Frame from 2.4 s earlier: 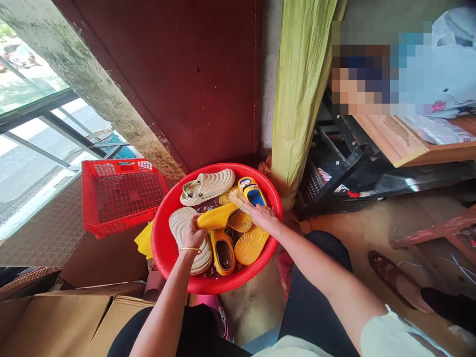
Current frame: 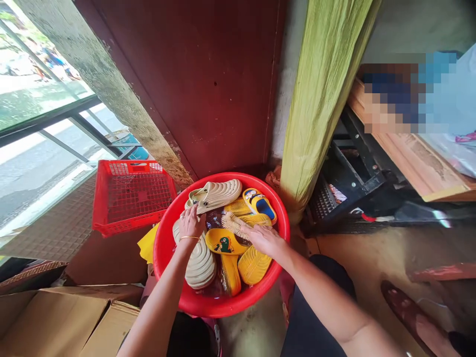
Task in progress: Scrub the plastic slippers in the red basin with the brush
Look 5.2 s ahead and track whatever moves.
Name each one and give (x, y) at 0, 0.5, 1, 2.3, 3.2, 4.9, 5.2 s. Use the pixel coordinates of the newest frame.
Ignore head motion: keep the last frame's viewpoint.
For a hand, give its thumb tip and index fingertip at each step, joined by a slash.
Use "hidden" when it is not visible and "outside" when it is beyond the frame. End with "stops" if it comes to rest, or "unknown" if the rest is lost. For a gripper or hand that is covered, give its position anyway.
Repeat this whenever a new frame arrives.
scrub brush with blue handle: (237, 226) (240, 224) hidden (242, 216) (219, 259) (217, 207) (241, 227)
cream clog with heel strap: (215, 195) (217, 194) (212, 235) (214, 234) (201, 235) (209, 249) (203, 235)
left hand: (205, 215)/(201, 205) (210, 202)/(208, 203) (217, 240)/(210, 246) (221, 245)/(215, 242) (198, 249)/(195, 242) (210, 255)/(200, 235) (206, 244)/(189, 223)

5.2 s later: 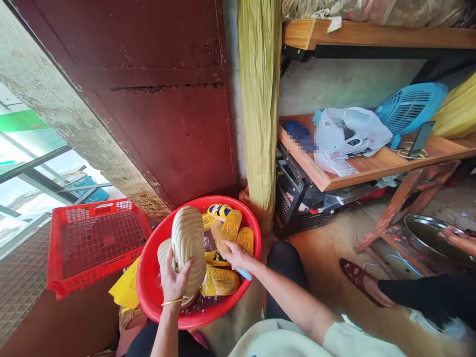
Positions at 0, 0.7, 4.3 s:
scrub brush with blue handle: (221, 239) hidden (203, 265)
cream clog with heel strap: (189, 250) (210, 258) (218, 260)
left hand: (193, 258)/(174, 245) (216, 268)/(207, 255) (215, 275)/(213, 275)

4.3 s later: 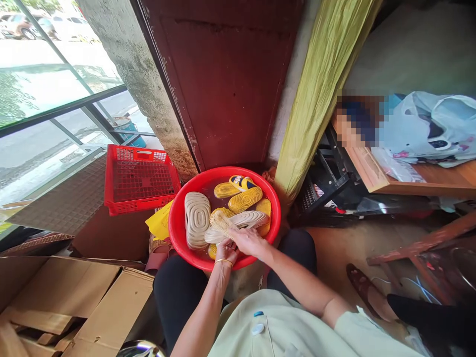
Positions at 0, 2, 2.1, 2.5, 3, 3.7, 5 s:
scrub brush with blue handle: (225, 225) hidden (253, 213) (257, 217) (258, 211) (253, 216) (236, 208)
cream clog with heel strap: (237, 225) (211, 221) (216, 214) (229, 190) (222, 201) (227, 199) (231, 197)
yellow slipper with teal insole: (245, 199) (245, 199) (245, 199) (245, 199) (245, 199) (245, 199) (227, 204)
left hand: (232, 237)/(230, 236) (217, 228)/(215, 226) (216, 224)/(212, 220) (216, 204)/(214, 201) (210, 216)/(217, 219) (238, 217)/(243, 213) (224, 204)/(229, 205)

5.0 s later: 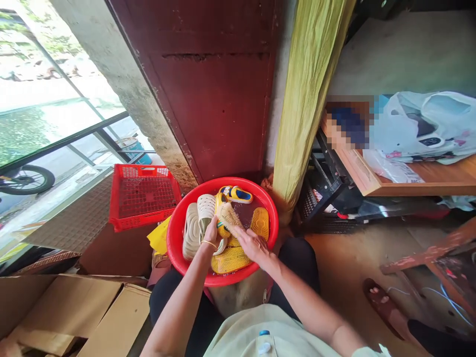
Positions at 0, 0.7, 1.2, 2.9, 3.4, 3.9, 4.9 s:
scrub brush with blue handle: (231, 219) (230, 222) (235, 219) (231, 212) (258, 218) stops
yellow slipper with teal insole: (222, 216) (211, 222) (213, 229) (217, 230) (196, 221) (197, 224) (193, 230)
left hand: (219, 216)/(225, 216) (206, 224)/(210, 217) (207, 229)/(215, 226) (213, 230)/(213, 224) (187, 223)/(193, 222) (201, 228)/(194, 221) (226, 243)/(229, 231)
right hand: (243, 237)/(237, 226) (241, 242)/(234, 230) (241, 237)/(235, 227) (244, 230)/(237, 220) (263, 233)/(261, 220) (266, 234)/(262, 220) (266, 230)/(264, 220)

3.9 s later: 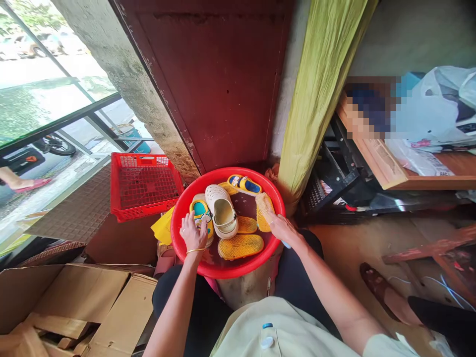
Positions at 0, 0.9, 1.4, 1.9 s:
cream clog with heel strap: (222, 210) (204, 210) (202, 211) hidden
left hand: (205, 221)/(197, 214) (231, 235)/(234, 223) (231, 234)/(234, 222) unknown

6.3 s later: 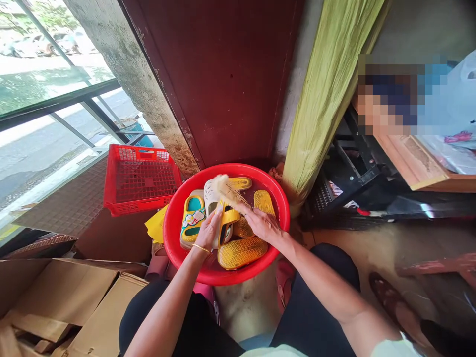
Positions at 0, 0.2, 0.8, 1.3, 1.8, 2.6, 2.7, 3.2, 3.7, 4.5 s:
scrub brush with blue handle: (229, 194) (227, 197) (219, 206) (228, 217) (251, 193) (257, 185) (257, 189) (258, 177) (224, 215) (224, 196)
yellow slipper with teal insole: (193, 217) (193, 217) (193, 217) (193, 217) (193, 217) hidden hidden hidden (219, 219) (222, 213)
yellow slipper with blue insole: (224, 218) (215, 217) (204, 214) hidden hidden (206, 212) (209, 214) (216, 218) hidden hidden
left hand: (221, 214)/(224, 210) (203, 213)/(216, 213) (190, 210)/(204, 203) unknown

